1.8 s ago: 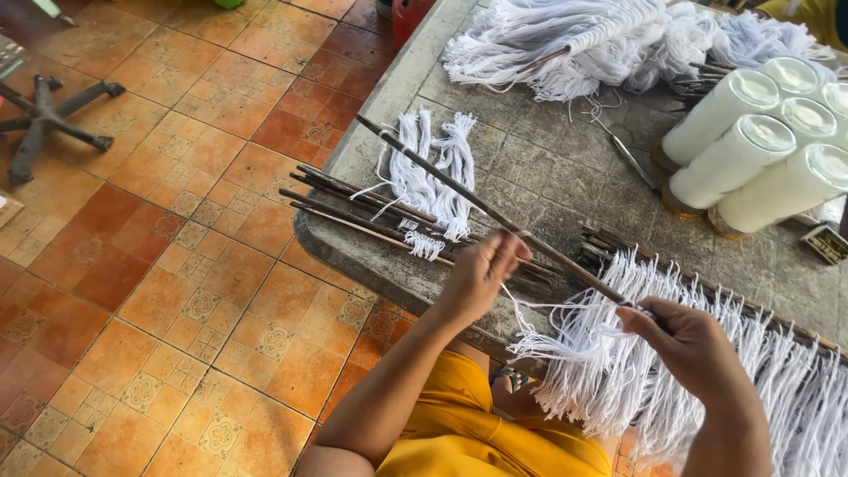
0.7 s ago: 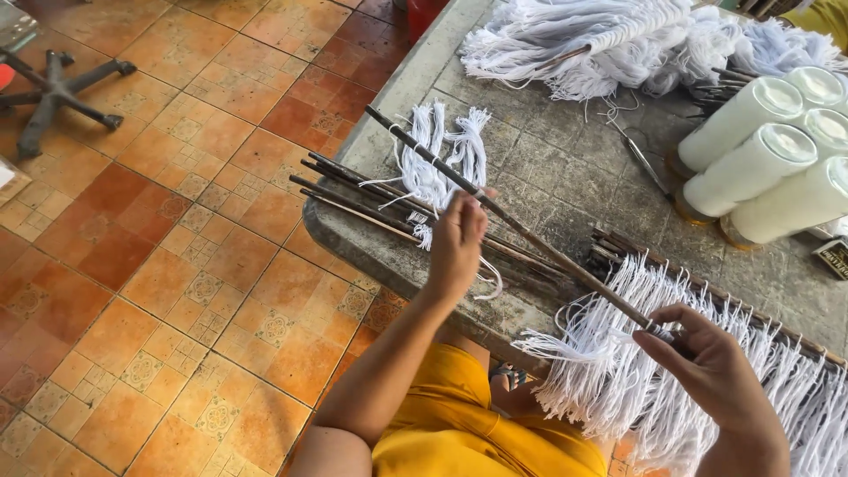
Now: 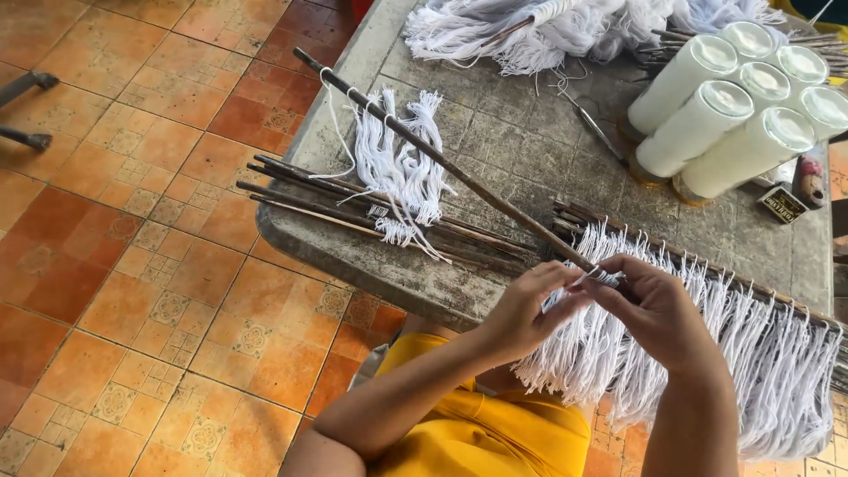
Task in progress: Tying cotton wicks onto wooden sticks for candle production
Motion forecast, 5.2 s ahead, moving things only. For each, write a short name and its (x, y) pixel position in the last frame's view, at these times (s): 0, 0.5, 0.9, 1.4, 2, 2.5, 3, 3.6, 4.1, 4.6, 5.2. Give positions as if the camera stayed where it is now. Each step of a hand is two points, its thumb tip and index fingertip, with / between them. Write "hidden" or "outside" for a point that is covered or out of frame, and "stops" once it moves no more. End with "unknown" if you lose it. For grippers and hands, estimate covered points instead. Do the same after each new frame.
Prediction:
wooden stick with white wicks: (466, 182) (483, 203) (482, 208) (464, 201) (479, 209) (456, 205) (477, 197) (470, 164) (454, 163) (466, 175) (457, 189)
left hand: (583, 304)/(593, 287) (427, 194)/(449, 201) (390, 179)/(417, 179) (537, 285)/(542, 258) (426, 197)/(437, 178) (550, 285)/(557, 284) (448, 222)/(455, 211) (562, 283)/(571, 273) (561, 287)/(564, 276) (528, 257)/(538, 262) (543, 268)/(526, 247)
right hand: (592, 296)/(582, 286) (600, 310)/(593, 302) (601, 312)/(594, 301) (588, 307)/(584, 275) (599, 313)/(598, 299) (575, 309)/(575, 287) (596, 309)/(597, 289) (592, 284)/(590, 271) (577, 284)/(577, 273) (580, 285)/(580, 277) (571, 285)/(571, 274)

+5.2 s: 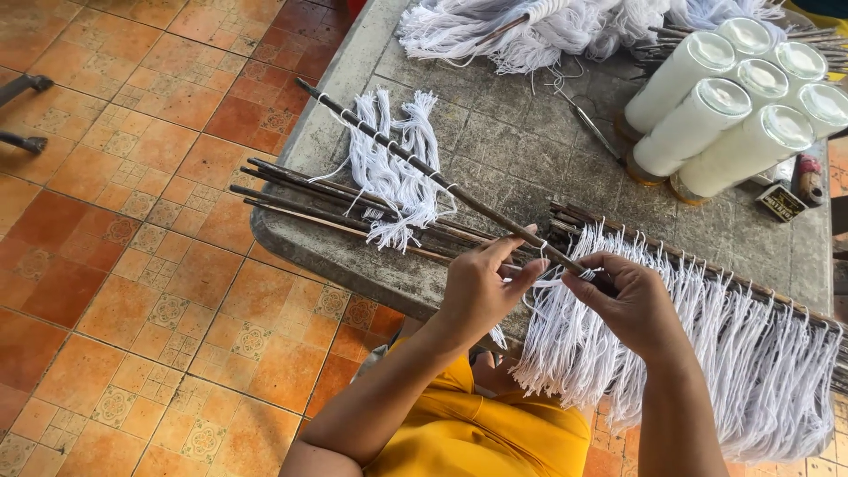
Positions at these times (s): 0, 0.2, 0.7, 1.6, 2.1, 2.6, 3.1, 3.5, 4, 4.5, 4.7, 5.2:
wooden stick with white wicks: (454, 189) (459, 190) (483, 194) (477, 158) (454, 178) (453, 195) (456, 190) (491, 164) (472, 165) (451, 162) (461, 173) (463, 177)
left hand: (541, 271)/(524, 249) (537, 277)/(506, 215) (484, 245)/(488, 215) (525, 415)/(526, 424) (578, 297)/(582, 284) (573, 299)/(576, 285) (497, 246)/(507, 247) (482, 305)/(487, 312) (536, 325)/(537, 321) (539, 252)/(546, 254) (510, 242)/(516, 236) (579, 274)/(579, 270)
right hand: (570, 287)/(570, 276) (575, 287)/(574, 279) (599, 296)/(607, 282) (618, 279)/(616, 278) (593, 289)/(590, 278) (588, 302)/(587, 288) (590, 300)/(592, 291) (628, 279)/(626, 263) (607, 274)/(609, 269) (587, 281)/(589, 274) stops

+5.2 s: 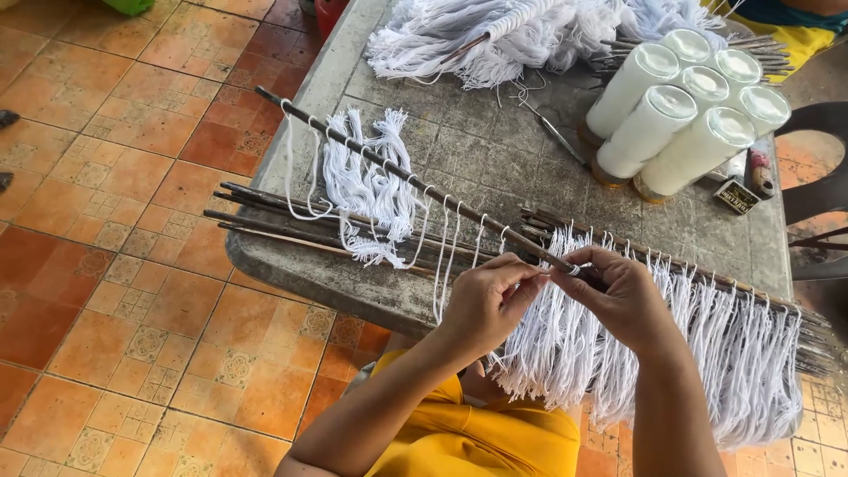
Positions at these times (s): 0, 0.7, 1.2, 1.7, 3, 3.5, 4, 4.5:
wooden stick with white wicks: (429, 191) (431, 185) (415, 178) (411, 174) (410, 200) (419, 161) (375, 187) (378, 192)
left hand: (543, 277)/(544, 274) (515, 274)/(521, 282) (540, 299)/(534, 304) (531, 291)/(535, 297) (490, 268)/(513, 289) (515, 360)/(506, 391) (544, 278)/(536, 239) (497, 320)/(481, 256)
right hand: (556, 283)/(557, 276) (556, 287)/(555, 281) (536, 282)/(535, 277) (548, 284)/(546, 282) (545, 278)/(558, 304) (601, 252)/(631, 285) (568, 225)/(594, 264) (558, 229)/(544, 236)

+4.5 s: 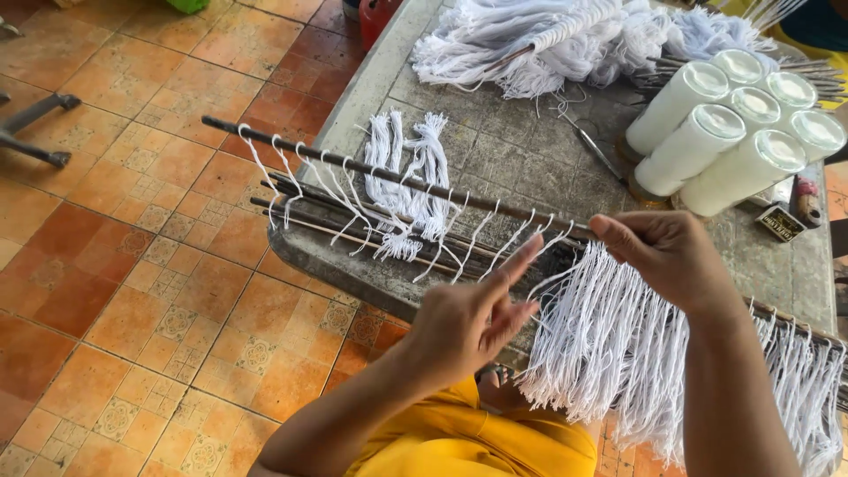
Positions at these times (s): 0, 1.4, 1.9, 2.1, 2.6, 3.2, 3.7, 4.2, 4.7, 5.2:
wooden stick with white wicks: (424, 187) (555, 288) outside outside (744, 344) (793, 355) (808, 350) (828, 358) (836, 360) (839, 331)
left hand: (535, 316)/(525, 252) (483, 261)/(511, 240) (757, 392)/(780, 380) (706, 352)/(721, 340) (683, 381)/(703, 350) (570, 292)/(581, 281) (574, 290)/(580, 287) (581, 292)/(585, 290) (585, 294)/(591, 293) (623, 261)/(624, 259)
right hand: (599, 233)/(584, 241) (757, 364)/(765, 409) outside (836, 448)/outside (761, 371)/(765, 356) (767, 376)/(787, 357) (661, 356)/(718, 337) (708, 368)/(774, 360) (759, 388)/(847, 400) (784, 355)/outside

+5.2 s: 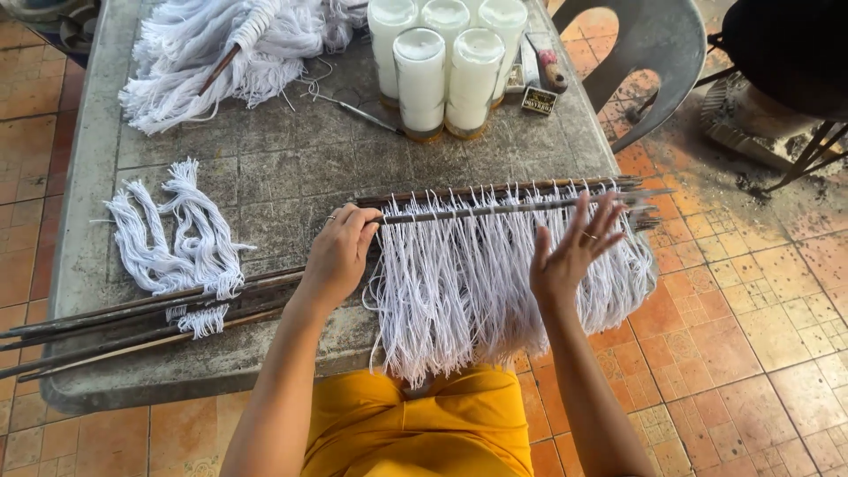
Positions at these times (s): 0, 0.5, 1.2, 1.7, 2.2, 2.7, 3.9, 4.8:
wooden stick with white wicks: (510, 208) (496, 199) (371, 247) (371, 247) (371, 247) (371, 247) hidden hidden
wooden stick with white wicks: hidden hidden hidden (127, 297) (65, 238) (64, 230) (109, 230) (113, 249)
small bunch of white cotton wicks: hidden hidden hidden (118, 292) (216, 312) (263, 317) (292, 306) (291, 317)
left hand: (373, 224)/(379, 220) (428, 222)/(425, 194) (208, 312)/(208, 302) (133, 337)/(150, 319) (279, 324)/(279, 330) (266, 327)/(253, 283) (276, 312)/(279, 307) (272, 313)/(244, 277)
right hand: (540, 228)/(587, 193) (502, 224)/(537, 187) (334, 285)/(320, 266) (257, 309)/(262, 301) (251, 282)/(260, 265) (299, 290)/(302, 285) (312, 305)/(322, 294) (304, 300)/(319, 302)

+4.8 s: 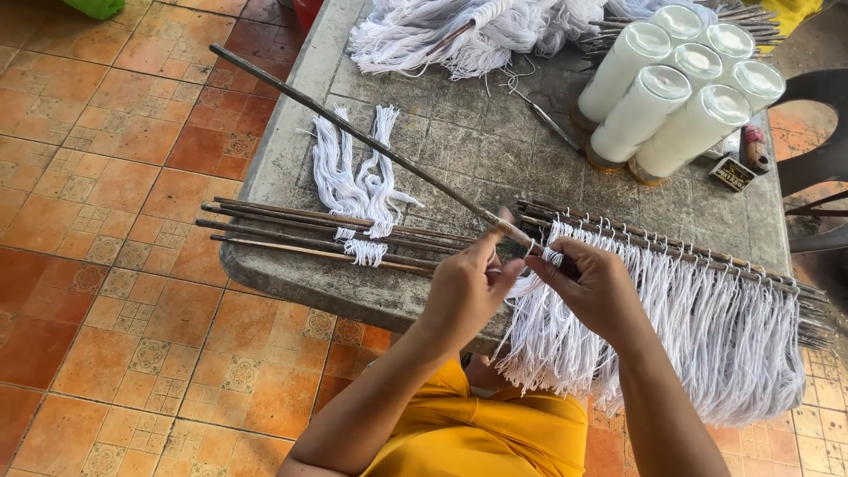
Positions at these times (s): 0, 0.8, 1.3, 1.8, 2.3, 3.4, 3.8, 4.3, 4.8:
wooden stick with white wicks: (398, 158) (407, 192) (455, 233) (466, 234) (433, 164) (376, 194) (398, 179) (415, 172) (423, 179)
small bunch of white cotton wicks: (530, 276) (514, 296) (530, 320) (534, 328) (539, 316) (512, 293) (517, 277) (518, 281) (515, 288)
left hand: (515, 266)/(502, 225) (471, 245)/(482, 231) (341, 210)/(339, 169) (323, 208)/(340, 196) (455, 379)/(453, 384) (473, 250)/(481, 260) (472, 256)/(461, 233) (496, 252)/(508, 242) (490, 252)/(485, 244)
right hand: (537, 265)/(543, 272) (556, 294)/(553, 279) (597, 320)/(591, 311) (599, 321)/(595, 307) (581, 290)/(576, 282) (554, 302)/(547, 286) (562, 297)/(557, 283) (570, 291)/(565, 278) (569, 294)/(564, 280)

